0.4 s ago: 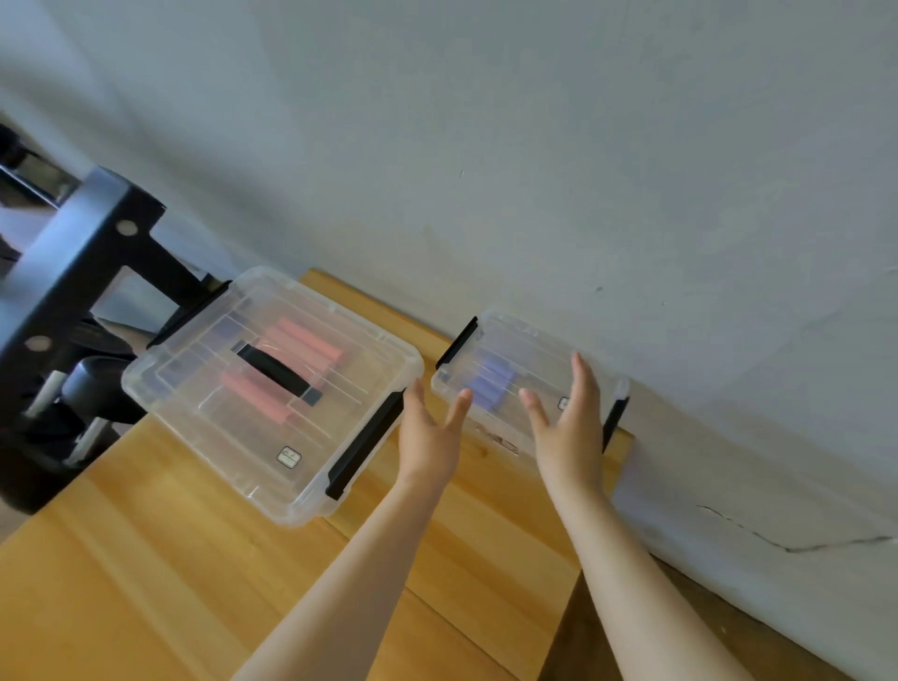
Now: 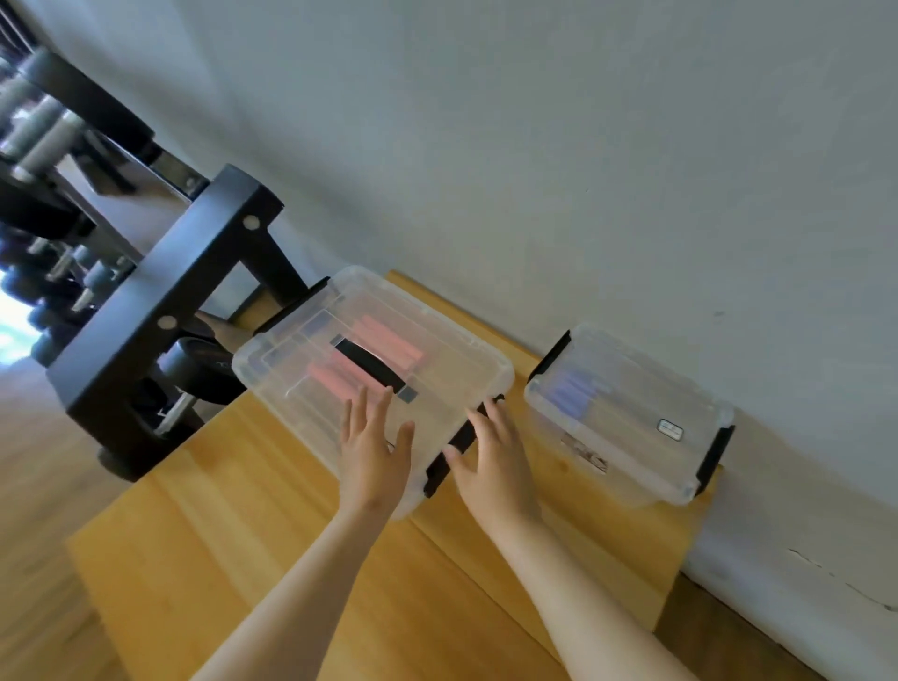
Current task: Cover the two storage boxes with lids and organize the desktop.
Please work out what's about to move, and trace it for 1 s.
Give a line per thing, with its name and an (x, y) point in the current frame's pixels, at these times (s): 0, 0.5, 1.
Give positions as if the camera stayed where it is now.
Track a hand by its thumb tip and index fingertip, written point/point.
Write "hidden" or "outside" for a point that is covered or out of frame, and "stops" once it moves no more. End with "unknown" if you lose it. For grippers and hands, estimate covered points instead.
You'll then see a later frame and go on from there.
large clear storage box with black handle and pink items: (373, 382) (368, 365) (415, 325)
left hand: (408, 416)/(387, 382) (363, 424)/(338, 389) (406, 393)/(387, 350)
right hand: (447, 438)/(467, 395) (367, 477)/(415, 402) (435, 423)/(466, 361)

